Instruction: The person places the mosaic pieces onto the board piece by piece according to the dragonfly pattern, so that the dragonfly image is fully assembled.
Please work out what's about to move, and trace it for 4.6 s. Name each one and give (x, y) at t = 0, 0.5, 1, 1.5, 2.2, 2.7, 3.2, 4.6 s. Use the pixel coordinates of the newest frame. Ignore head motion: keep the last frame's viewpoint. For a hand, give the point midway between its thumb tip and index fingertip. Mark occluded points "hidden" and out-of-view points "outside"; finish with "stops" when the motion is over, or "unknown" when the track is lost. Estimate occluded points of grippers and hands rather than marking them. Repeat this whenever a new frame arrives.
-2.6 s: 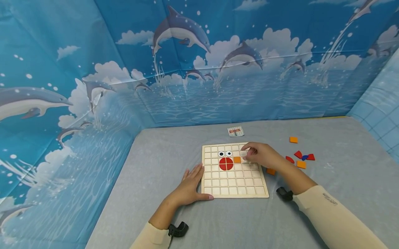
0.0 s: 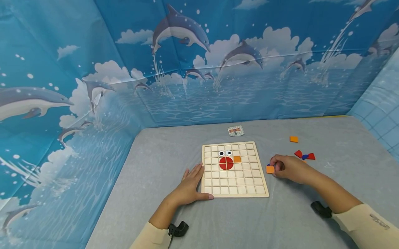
orange square tile: (270, 169) (265, 165) (253, 165) (245, 165) (240, 166) stops
right hand: (277, 172) (273, 167) (262, 166) (253, 166) (247, 167) (246, 166) (247, 165) (272, 152)

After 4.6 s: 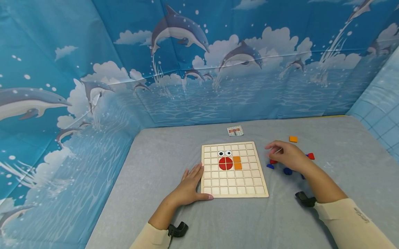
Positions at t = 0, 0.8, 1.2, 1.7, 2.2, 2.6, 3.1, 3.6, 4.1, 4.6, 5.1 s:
red quarter-circle tile: (273, 161) (273, 161) (272, 160) (273, 160) (273, 159) (271, 154) (262, 155) (250, 158) (245, 158) stops
right hand: (272, 153) (275, 158) (277, 161) (278, 162) (279, 160) (275, 154) (267, 156) (258, 158) (252, 156) (251, 157) (250, 159)

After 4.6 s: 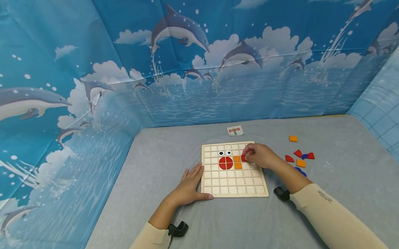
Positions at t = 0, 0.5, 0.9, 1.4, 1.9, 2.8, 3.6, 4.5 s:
right hand: (251, 157) (250, 158) (250, 158) (254, 152) (263, 145) (281, 145) (291, 154) (294, 160)

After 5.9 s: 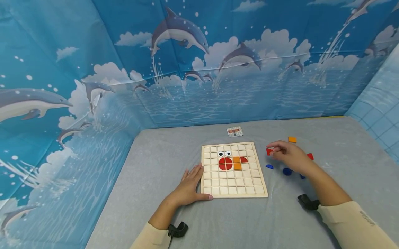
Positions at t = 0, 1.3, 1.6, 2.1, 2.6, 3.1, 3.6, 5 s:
red quarter-circle tile: (269, 151) (246, 165) stops
right hand: (274, 150) (253, 164) (252, 165) (251, 165) (250, 164) (257, 158) (277, 154) (309, 165)

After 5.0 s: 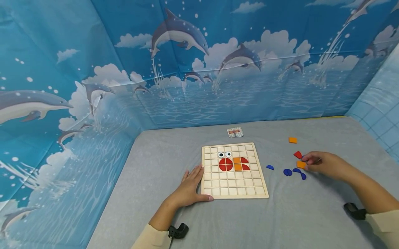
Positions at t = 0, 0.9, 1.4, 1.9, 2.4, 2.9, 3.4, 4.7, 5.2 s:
orange square tile: (301, 165) (302, 165) (296, 160) (280, 159) (263, 159) (247, 161) (231, 160) (214, 161) (214, 161)
right hand: (309, 166) (309, 166) (302, 162) (288, 157) (270, 157) (255, 158) (240, 158) (221, 158) (221, 159)

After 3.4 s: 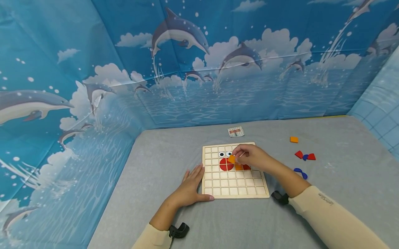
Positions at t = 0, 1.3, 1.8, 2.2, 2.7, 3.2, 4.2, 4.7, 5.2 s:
orange square tile: (232, 159) (215, 160) stops
right hand: (240, 158) (222, 157) (222, 159) (221, 160) (222, 159) (229, 146) (264, 127) (278, 128) (291, 131)

